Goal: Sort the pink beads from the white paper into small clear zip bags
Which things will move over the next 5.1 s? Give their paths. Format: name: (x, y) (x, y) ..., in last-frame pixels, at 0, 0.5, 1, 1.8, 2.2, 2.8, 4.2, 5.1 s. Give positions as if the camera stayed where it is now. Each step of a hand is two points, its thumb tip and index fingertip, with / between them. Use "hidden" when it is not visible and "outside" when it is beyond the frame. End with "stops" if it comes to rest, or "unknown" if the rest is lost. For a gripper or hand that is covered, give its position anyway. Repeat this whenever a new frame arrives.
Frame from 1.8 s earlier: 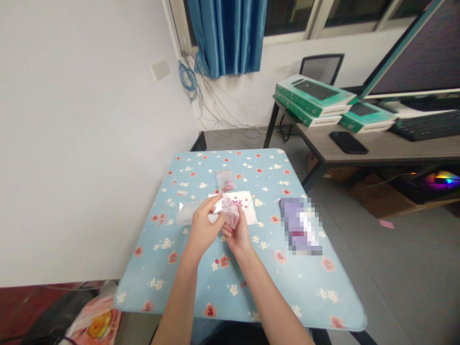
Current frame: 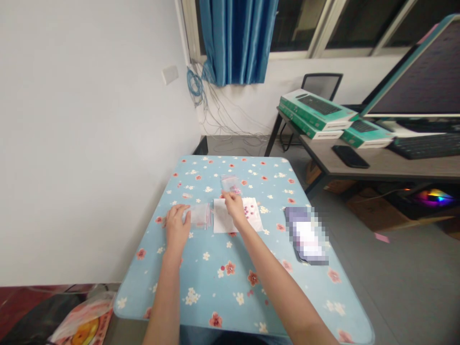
small clear zip bag: (231, 185) (231, 185) (231, 185) (231, 186) (232, 186) (225, 199) (234, 213) (233, 221)
left hand: (187, 212)/(190, 206) (217, 211)/(219, 206) (216, 211)/(219, 206) (225, 195)/(223, 188) (227, 195)/(225, 187) (227, 200)/(228, 200) (239, 226)/(237, 210) (240, 219)/(242, 216)
right hand: (223, 191)/(226, 203) (233, 197)/(234, 205) (232, 199)/(231, 201) (239, 188)/(242, 191) (240, 190)/(241, 191) (241, 202)/(239, 202) (244, 210)/(243, 214) (242, 214)/(241, 218)

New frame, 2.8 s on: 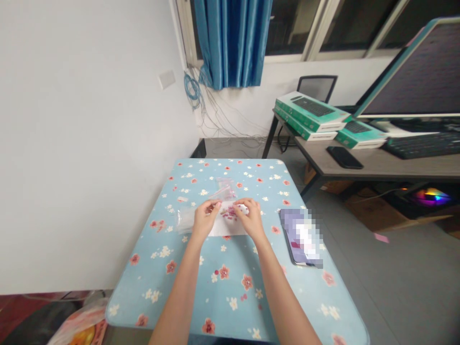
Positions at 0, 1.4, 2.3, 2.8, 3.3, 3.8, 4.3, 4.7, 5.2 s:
small clear zip bag: (219, 202) (227, 217) (227, 224) (229, 223) (230, 231) (229, 230) (227, 226) (229, 223) (231, 223)
left hand: (220, 203)/(222, 203) (232, 230)/(230, 213) (233, 223)/(235, 219) (221, 220)/(223, 222) (246, 254)/(239, 216) (243, 244)/(235, 219) (230, 233)/(230, 213) (227, 235)/(227, 211) (229, 237)/(230, 212)
right hand: (235, 205)/(234, 205) (236, 214)/(236, 218) (235, 218)/(234, 221) (241, 220)/(240, 226) (241, 225)/(238, 232) (241, 226)/(240, 232) (231, 231)/(230, 232) (239, 216)/(240, 221) (236, 214)/(237, 209)

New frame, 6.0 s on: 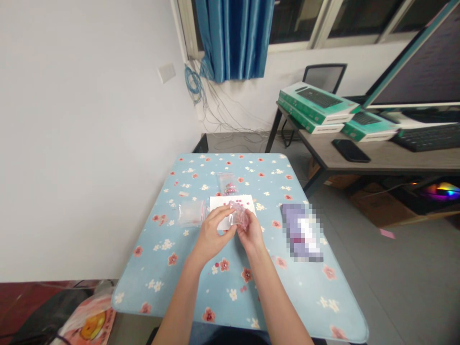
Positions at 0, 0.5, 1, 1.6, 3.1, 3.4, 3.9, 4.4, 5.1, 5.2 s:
small clear zip bag: (234, 217) (232, 217) (232, 217) (231, 214) (231, 216) (230, 214) (228, 212) (222, 212) (207, 212) (204, 211)
left hand: (233, 225)/(236, 210) (232, 221)/(237, 206) (231, 220)/(236, 206) (228, 219)/(235, 205) (226, 218)/(231, 205) (222, 217)/(228, 204) (218, 213)/(220, 199) (215, 214)/(217, 201) (200, 208)/(196, 197) (195, 207)/(190, 196)
right hand: (243, 210)/(243, 209) (237, 211)/(235, 209) (231, 211)/(234, 220) (237, 207)/(232, 216) (241, 207)/(238, 221) (238, 209)/(237, 220) (237, 212)/(236, 222) (228, 218)/(232, 224) (226, 208)/(227, 222) (222, 207)/(224, 222)

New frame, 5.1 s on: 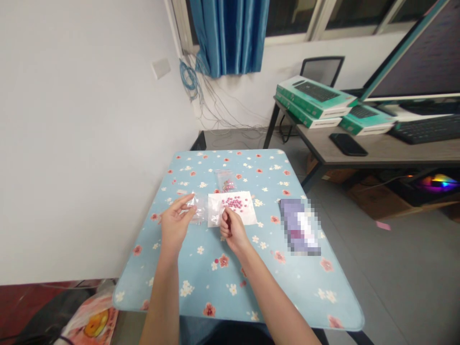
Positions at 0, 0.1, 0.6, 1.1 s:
small clear zip bag: (205, 209) (202, 209) (191, 205) (192, 207)
left hand: (198, 206)/(193, 195) (192, 205)/(188, 194) (182, 199)/(177, 192) (181, 201)/(181, 194)
right hand: (225, 205)/(226, 219) (220, 204)/(222, 219) (206, 197)/(214, 208) (224, 190)/(230, 201)

